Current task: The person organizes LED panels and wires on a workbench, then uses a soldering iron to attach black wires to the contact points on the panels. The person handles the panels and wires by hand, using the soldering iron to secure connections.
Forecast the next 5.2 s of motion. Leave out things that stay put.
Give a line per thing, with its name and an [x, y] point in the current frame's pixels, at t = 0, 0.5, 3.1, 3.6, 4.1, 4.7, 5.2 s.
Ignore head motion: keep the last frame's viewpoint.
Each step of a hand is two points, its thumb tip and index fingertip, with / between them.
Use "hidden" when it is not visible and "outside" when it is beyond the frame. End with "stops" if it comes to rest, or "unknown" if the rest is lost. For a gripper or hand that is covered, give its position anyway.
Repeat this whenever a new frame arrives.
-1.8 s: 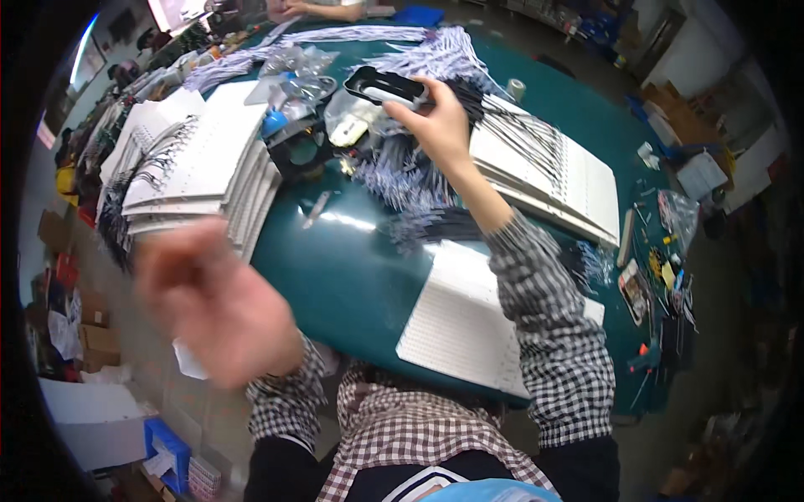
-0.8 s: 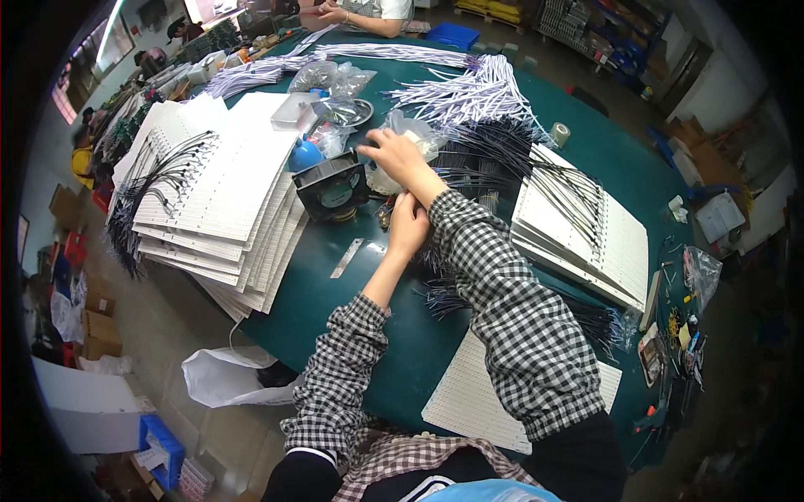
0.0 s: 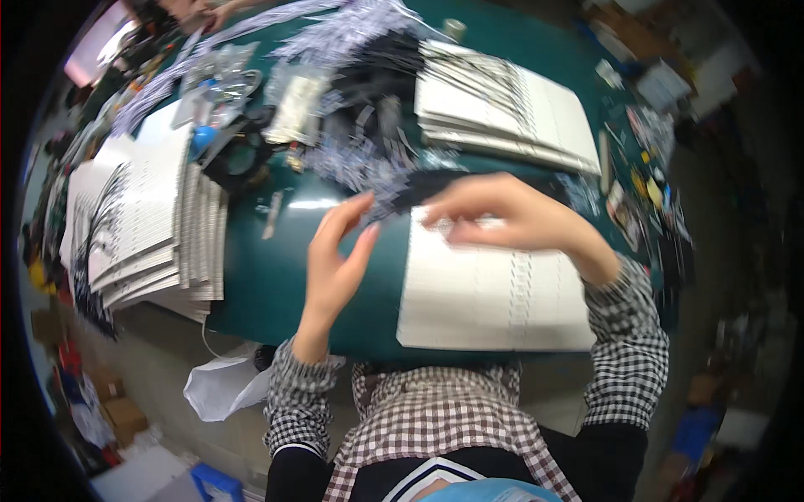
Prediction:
left hand: [374, 229]/[368, 202] [335, 347]/[338, 346] outside outside outside outside outside
right hand: [456, 239]/[429, 221] [494, 382]/[484, 382] unknown

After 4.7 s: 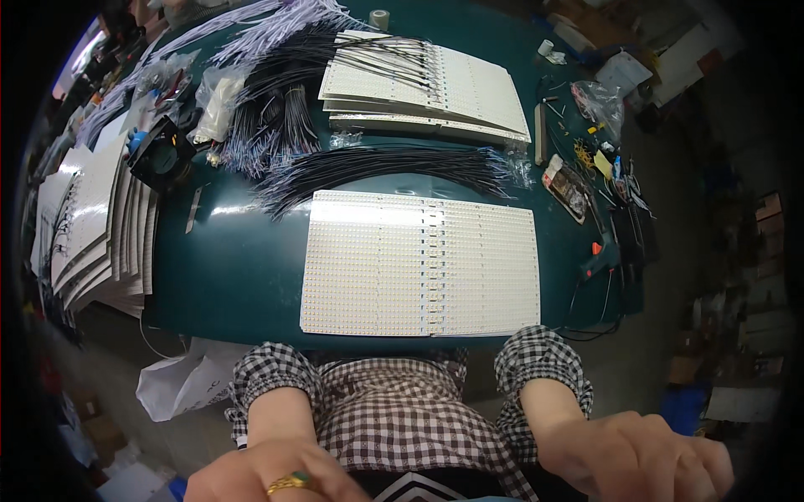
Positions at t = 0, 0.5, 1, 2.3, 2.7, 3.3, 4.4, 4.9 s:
green soldering gun with orange trigger: [607, 251] [607, 251] [607, 251] [607, 251] [607, 251] [607, 251] [640, 273] [597, 263]

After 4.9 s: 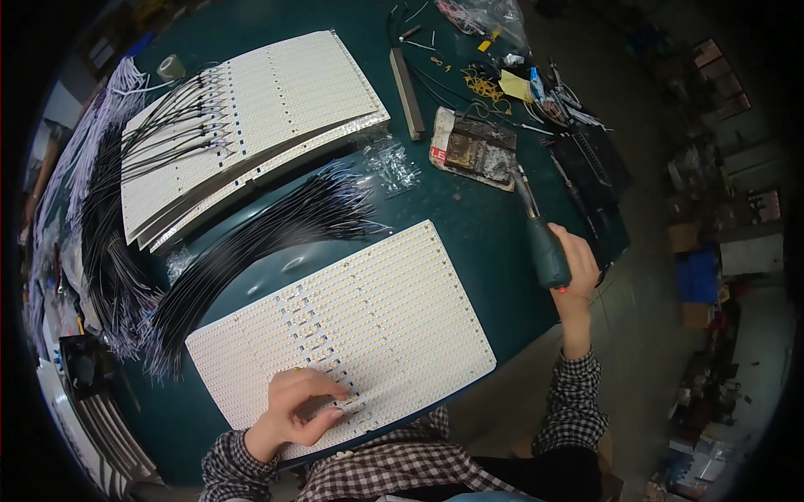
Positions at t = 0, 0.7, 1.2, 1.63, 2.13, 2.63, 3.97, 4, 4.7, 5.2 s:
green soldering gun with orange trigger: [546, 251] [673, 307] [635, 295] [596, 283] [544, 268] [547, 246] [576, 225] [576, 228] [571, 243] [561, 219]
left hand: [339, 410]/[340, 395] [332, 401]/[332, 387] [330, 376]/[329, 366] [343, 385]/[344, 379] [352, 396]/[350, 388] [347, 403]/[349, 393] [350, 404]/[351, 393] [351, 404]/[351, 394] [333, 454]/[335, 438] outside
right hand: [546, 253]/[553, 225] [685, 300]/[679, 275] unknown

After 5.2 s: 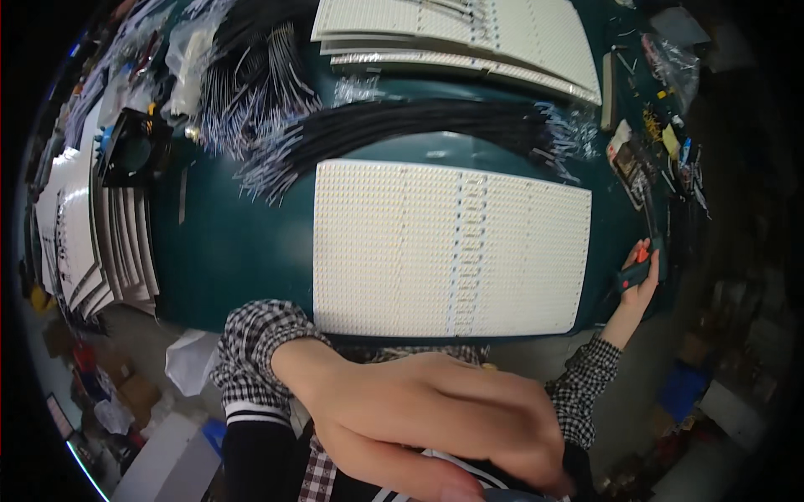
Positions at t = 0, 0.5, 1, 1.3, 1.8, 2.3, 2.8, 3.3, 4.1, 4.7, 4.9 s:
bunch of white LED panels with black wires attached: [471, 25] [471, 25] [471, 25] [471, 25] [471, 25] [463, 4] outside outside [483, 0] outside outside
left hand: [478, 492]/[533, 478] [388, 442]/[412, 436] [331, 281]/[310, 230] [335, 272]/[315, 221] [340, 273]/[321, 223] [364, 26]/[339, 20] outside [319, 10]/[316, 8] outside outside outside
right hand: [655, 253]/[647, 241] [646, 249]/[634, 256] [627, 263]/[645, 273] [582, 253]/[596, 249] [579, 247]/[595, 228] [500, 53]/[509, 15] [514, 39]/[508, 3] [548, 5]/outside [516, 39]/[508, 10] [558, 20]/outside [558, 23]/outside

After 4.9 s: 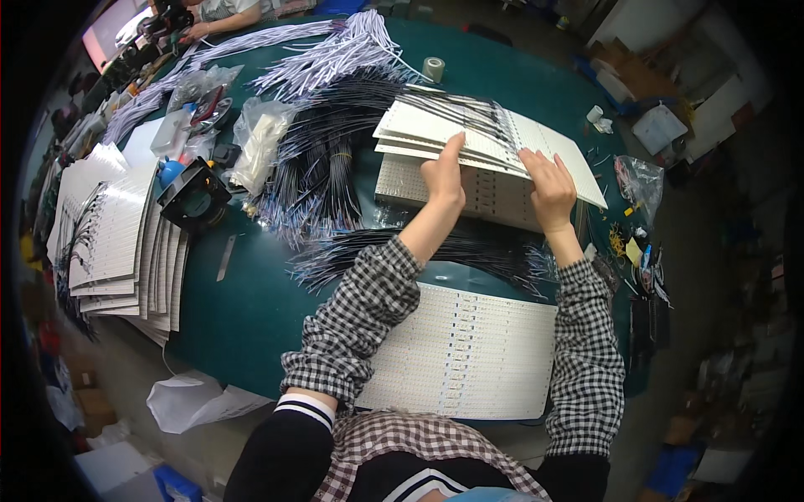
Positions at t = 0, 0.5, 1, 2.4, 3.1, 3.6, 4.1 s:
bunch of white LED panels with black wires attached: [500, 138] [511, 142] [511, 113] [77, 235] [96, 209] [106, 217] [99, 226]
left hand: [461, 135]/[456, 134] [474, 160]/[467, 151] [468, 135]/[460, 122] unknown
right hand: [542, 174]/[526, 152] [563, 201]/[551, 175] [651, 205]/[633, 192] [362, 235]/[344, 229] [604, 285]/[595, 271] [600, 314]/[595, 299] [568, 313]/[565, 299]

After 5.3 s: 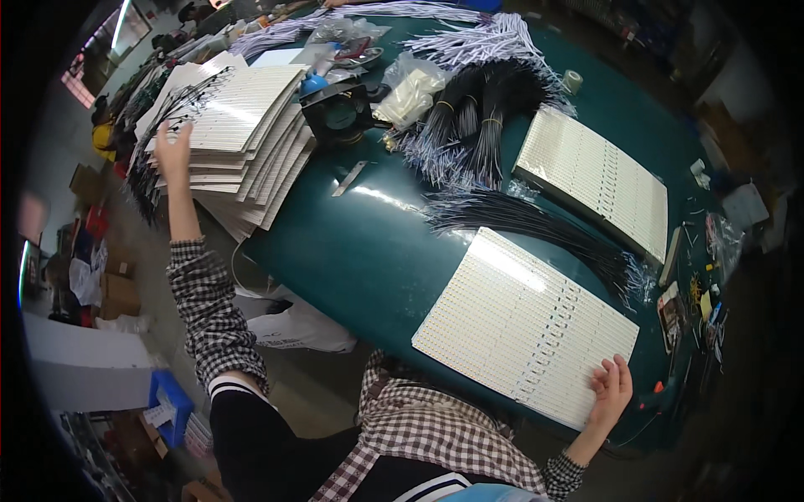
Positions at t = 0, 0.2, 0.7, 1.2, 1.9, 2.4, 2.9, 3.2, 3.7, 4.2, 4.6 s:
green soldering gun with orange trigger: [666, 392] [666, 392] [666, 392] [666, 392] [666, 392] [664, 402] [678, 406] [682, 401] [678, 394] [680, 391] [682, 404]
left hand: [187, 122]/[165, 121] [199, 110]/[176, 103] [461, 297]/[466, 256] [469, 345]/[473, 286] [459, 380]/[466, 309] [494, 327]/[510, 312] [510, 327]/[524, 316] [507, 313]/[519, 305] [500, 304]/[513, 299] [497, 303]/[508, 300] [487, 293]/[498, 283]
right hand: [615, 366]/[616, 357] [606, 370]/[607, 361] [613, 378]/[630, 371] [597, 388]/[617, 380] [655, 402]/[662, 408] [651, 395]/[653, 409] [680, 399]/[672, 390] [685, 394]/[676, 386] [663, 391]/[665, 394] [666, 388]/[666, 389] [684, 404]/[675, 394]

